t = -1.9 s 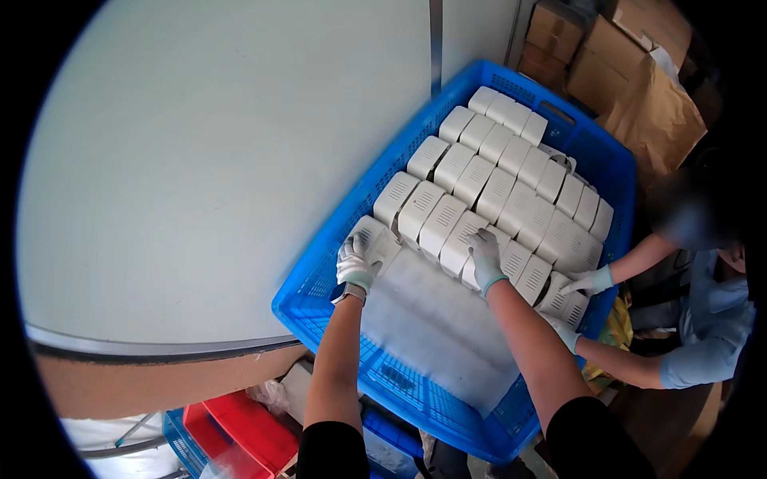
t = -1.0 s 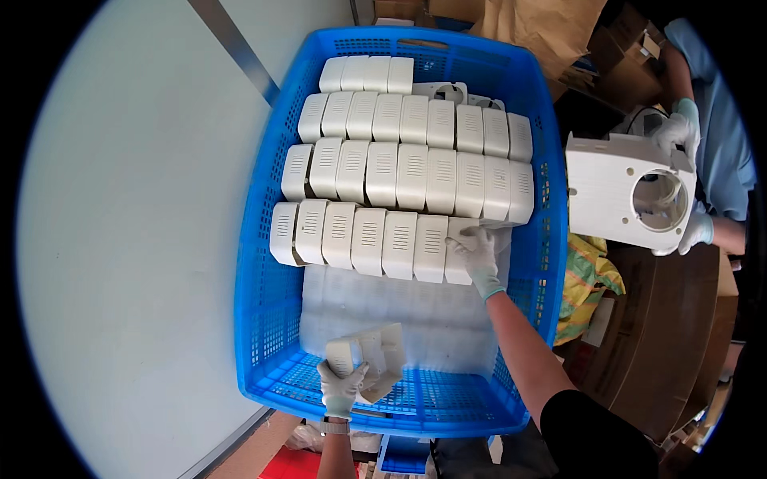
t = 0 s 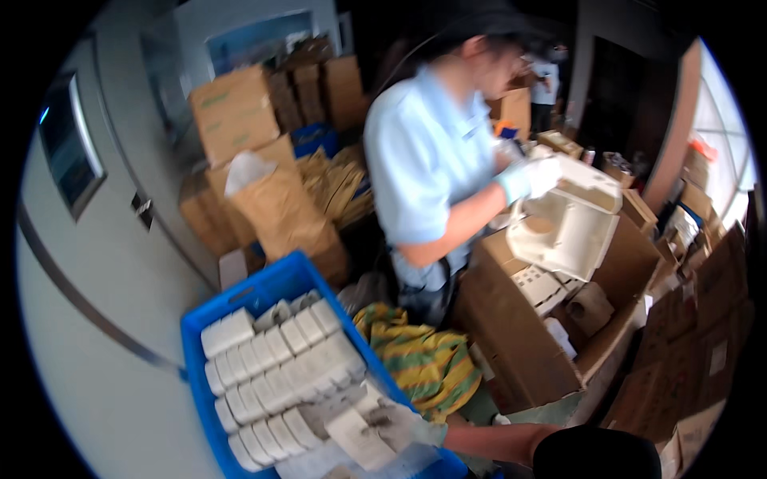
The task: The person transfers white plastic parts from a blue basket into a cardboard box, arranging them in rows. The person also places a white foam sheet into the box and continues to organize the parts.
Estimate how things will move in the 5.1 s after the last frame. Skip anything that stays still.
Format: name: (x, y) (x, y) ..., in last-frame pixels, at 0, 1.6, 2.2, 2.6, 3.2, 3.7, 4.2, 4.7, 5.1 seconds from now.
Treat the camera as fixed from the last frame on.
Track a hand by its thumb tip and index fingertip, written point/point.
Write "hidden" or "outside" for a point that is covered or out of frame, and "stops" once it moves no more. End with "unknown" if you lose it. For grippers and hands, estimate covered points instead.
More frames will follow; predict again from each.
pair of white plastic housings: (360, 429) (717, 268) (711, 275) (703, 281) (709, 284) (706, 288) (702, 279) (686, 211) (615, 255)
left hand: outside (600, 287)/(578, 263) (552, 326)/(536, 327) (556, 321)/(541, 320) (577, 319)/(566, 315) (576, 350)/(567, 347) (709, 236)/(711, 228) (689, 256)/(689, 219) (598, 262)/(589, 261)
right hand: (371, 429)/(367, 421) (721, 287)/(718, 292) (720, 288)/(718, 296) (713, 294)/(712, 299) (716, 302)/(716, 307) (719, 301)/(717, 304) (707, 286)/(706, 290) (706, 213)/(699, 211) (616, 238)/(609, 242)

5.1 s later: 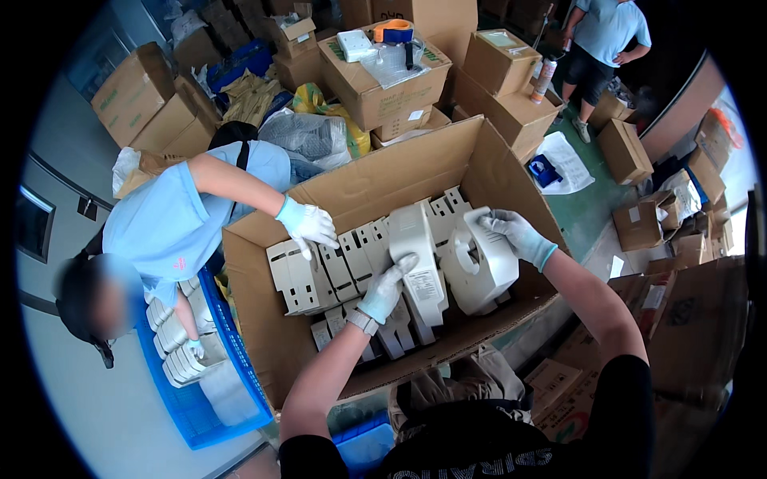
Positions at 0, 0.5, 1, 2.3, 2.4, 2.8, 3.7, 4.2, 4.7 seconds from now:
pair of white plastic housings: (451, 261) (448, 312) (434, 306) hidden hidden hidden (418, 304) stops
pair of white plastic housings: hidden hidden hidden (160, 382) (160, 382) (177, 369) (174, 396) (467, 257) (486, 275)
left hand: (413, 263)/(415, 249) (424, 294)/(424, 300) (425, 310)/(420, 305) (215, 423)/(205, 430) (202, 404)/(197, 411) (190, 380)/(179, 386) (266, 455)/(194, 427) (451, 252)/(435, 232) (476, 281)/(455, 277)
right hand: (487, 221)/(480, 221) (435, 272)/(438, 275) (462, 289)/(464, 288) (196, 431)/(189, 422) (195, 402)/(190, 389) (196, 383)/(187, 363) (244, 458)/(228, 414) (471, 229)/(471, 219) (485, 245)/(494, 243)

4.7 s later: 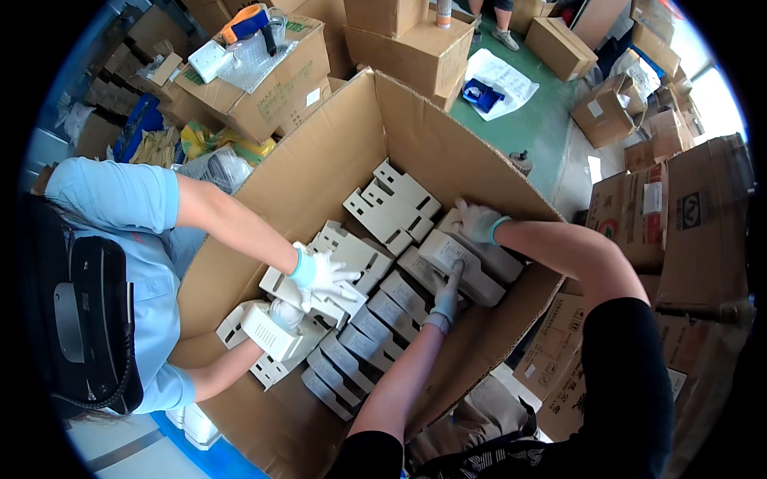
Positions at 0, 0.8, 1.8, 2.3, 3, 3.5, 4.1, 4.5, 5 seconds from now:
pair of white plastic housings: (471, 257) (490, 235) stops
stack of four white plastic housings: (209, 376) (209, 376) (209, 376) (203, 359) (191, 455) outside (430, 315) (436, 304) (441, 302)
left hand: (462, 266)/(437, 263) (343, 414)/(324, 388) (235, 397)/(223, 396) (218, 388)/(217, 380) outside/(191, 467) outside (399, 346)/(398, 325) (402, 338)/(393, 322) (403, 332)/(402, 324)
right hand: (457, 220)/(466, 211) (513, 315)/(502, 295) (239, 382)/(246, 365) (224, 373)/(223, 356) (216, 477)/(219, 472) outside (479, 318)/(481, 311) (481, 289)/(484, 269) (430, 275)/(423, 247)

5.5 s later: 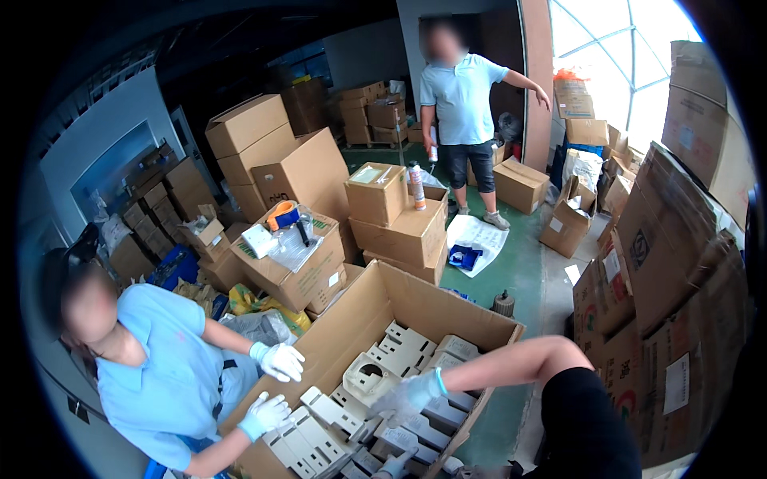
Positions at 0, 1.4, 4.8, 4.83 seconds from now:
left hand: (409, 450)/(401, 450) outside/(382, 477) outside outside
right hand: (392, 428)/(368, 415) outside outside/(582, 469) outside/(573, 468)

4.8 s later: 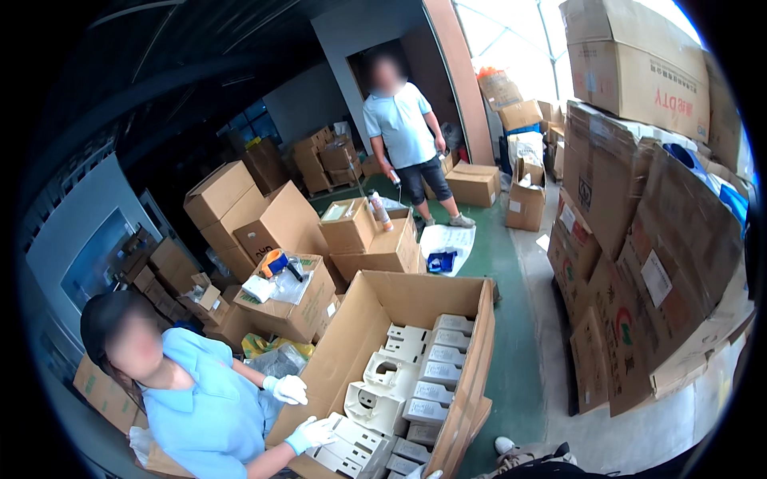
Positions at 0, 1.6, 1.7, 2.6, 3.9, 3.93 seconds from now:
left hand: (439, 472)/(427, 461) outside outside outside outside outside
right hand: (599, 401)/(600, 389) (608, 355)/(607, 326) (702, 303)/(718, 272) (486, 445)/(472, 440) outside outside

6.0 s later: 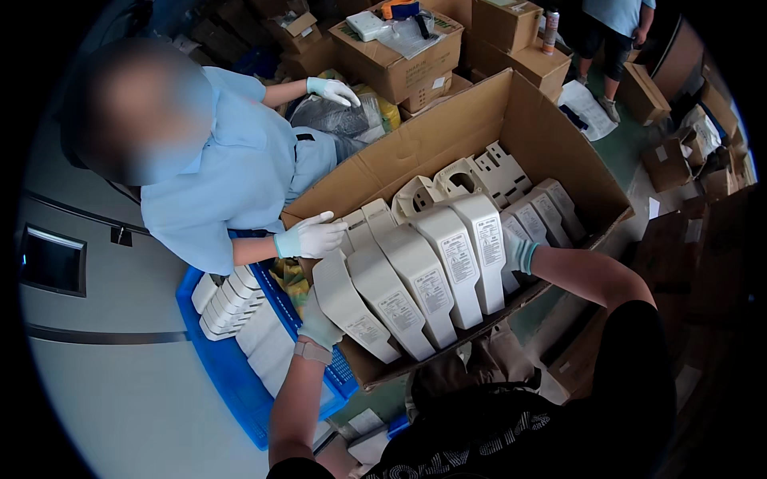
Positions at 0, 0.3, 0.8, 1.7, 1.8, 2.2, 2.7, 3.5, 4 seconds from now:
stack of five white plastic housings: (413, 281) (417, 311) (418, 303) (428, 302) (428, 302) (427, 314) (463, 309) (443, 303) (429, 280)
white plastic housing: hidden hidden (456, 285) (541, 209) (547, 219) (544, 208) stops
white plastic housing: hidden hidden (372, 322) (382, 331) (382, 331) (378, 325) (373, 318) (378, 325) (392, 321)
left hand: (327, 283)/(339, 268) (326, 301)/(353, 295) (371, 306)/(348, 311) (386, 317)/(342, 301) (390, 316)/(347, 299) (398, 315)/(355, 306) (385, 317)/(342, 293) (382, 307)/(354, 294) (404, 305)/(370, 293)
right hand: (478, 223)/(460, 233) (461, 268)/(449, 286) (446, 285)/(444, 284) (539, 194)/(539, 201) (541, 215)/(549, 211) (415, 297)/(418, 301) (432, 285)/(427, 291) (448, 276)/(442, 278) (442, 289)/(437, 261)

